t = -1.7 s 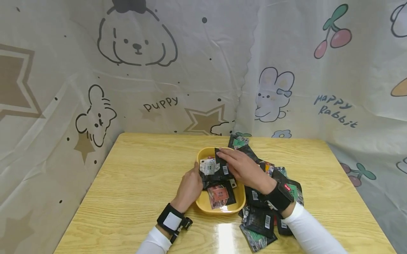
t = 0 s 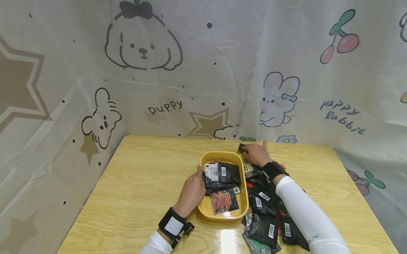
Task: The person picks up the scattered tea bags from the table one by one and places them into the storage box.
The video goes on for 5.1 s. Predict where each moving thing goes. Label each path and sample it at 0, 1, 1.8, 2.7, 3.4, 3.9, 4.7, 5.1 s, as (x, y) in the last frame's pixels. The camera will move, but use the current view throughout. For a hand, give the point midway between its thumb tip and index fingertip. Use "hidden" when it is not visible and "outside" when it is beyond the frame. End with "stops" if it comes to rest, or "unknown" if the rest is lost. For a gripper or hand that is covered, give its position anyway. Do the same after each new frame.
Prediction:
green-label tea bag: (244, 148) (225, 146) (224, 176) stops
black tea bag with barcode: (257, 158) (257, 158) (257, 158) (263, 157) (263, 160) (263, 143) (216, 169) (215, 167)
right hand: (237, 149) (224, 147) (240, 151) (251, 158) (253, 156) (255, 143) (216, 168) (243, 169)

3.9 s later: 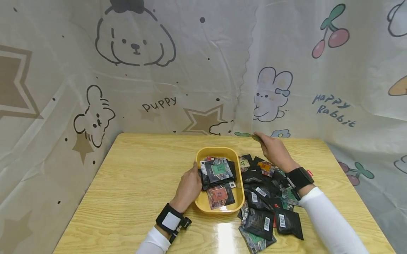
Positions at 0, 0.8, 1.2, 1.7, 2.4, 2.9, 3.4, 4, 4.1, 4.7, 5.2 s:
black tea bag with barcode: (257, 137) (211, 164) stops
black tea bag: (252, 176) (252, 176) (252, 176) (250, 177) (254, 161) (243, 153) (216, 161) (221, 160) stops
yellow-label tea bag: (245, 162) (245, 162) (245, 162) (245, 162) (248, 155) (249, 148) (248, 151) (246, 152) (246, 152) (249, 138) (229, 137)
right hand: (250, 138) (212, 163) (238, 164) (238, 174) (248, 163) (237, 156) (216, 161) (236, 153) (236, 152) (241, 139) (227, 140)

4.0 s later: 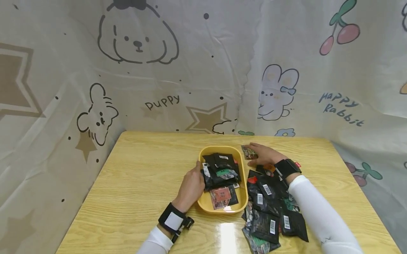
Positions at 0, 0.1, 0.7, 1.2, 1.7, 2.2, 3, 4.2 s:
yellow-label tea bag: (250, 152) (250, 152) (253, 138) (232, 137) (216, 164) (215, 158) stops
black tea bag with barcode: (268, 189) (268, 189) (268, 189) (268, 189) (268, 189) (268, 189) (271, 188) (225, 151)
right hand: (240, 152) (240, 152) (245, 138) (230, 140) (213, 162) (246, 165) (264, 184) (220, 152)

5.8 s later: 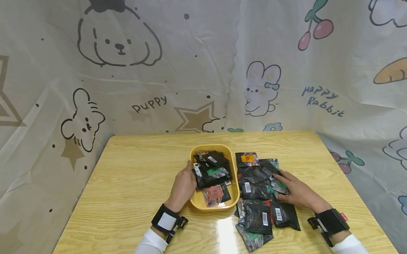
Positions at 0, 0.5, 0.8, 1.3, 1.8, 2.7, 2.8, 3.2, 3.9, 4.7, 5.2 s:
green-label tea bag: (279, 185) (275, 174) (279, 167) (242, 149) (207, 155) (215, 156) (215, 156) (215, 156) (215, 156) (215, 156) hidden
black tea bag with green label: (256, 174) (256, 174) (256, 174) (256, 174) (256, 174) (256, 174) (256, 174) (252, 170) (253, 166) (240, 155) (207, 160)
right hand: (268, 182) (267, 174) (272, 168) (240, 151) (205, 160) (248, 165) (246, 167) (244, 168) (248, 164) (234, 147) (208, 150)

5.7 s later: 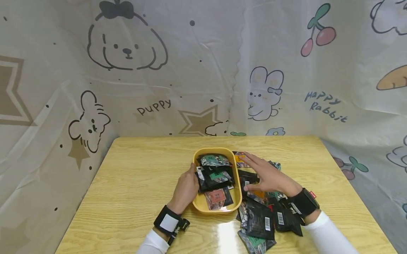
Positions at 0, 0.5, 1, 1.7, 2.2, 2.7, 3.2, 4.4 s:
orange-label tea bag: (258, 193) (259, 192) (258, 175) (212, 156) (209, 179) stops
black tea bag with barcode: (267, 170) (267, 170) (267, 170) (267, 170) (267, 170) (267, 170) (267, 173) (227, 159)
right hand: (237, 172) (247, 190) (250, 174) (211, 159) (216, 172) (252, 168) (259, 172) (223, 157)

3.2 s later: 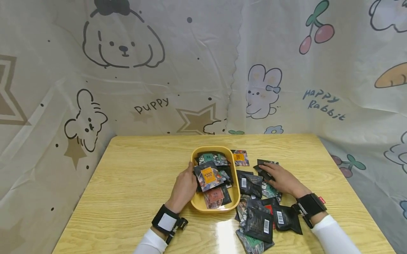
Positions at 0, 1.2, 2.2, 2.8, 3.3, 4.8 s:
black tea bag with barcode: (265, 172) (224, 158) (215, 175) stops
green-label tea bag: (271, 190) (271, 190) (271, 190) (271, 185) (269, 178) (219, 164)
right hand: (257, 171) (221, 156) (249, 172) (258, 183) (261, 178) (208, 160)

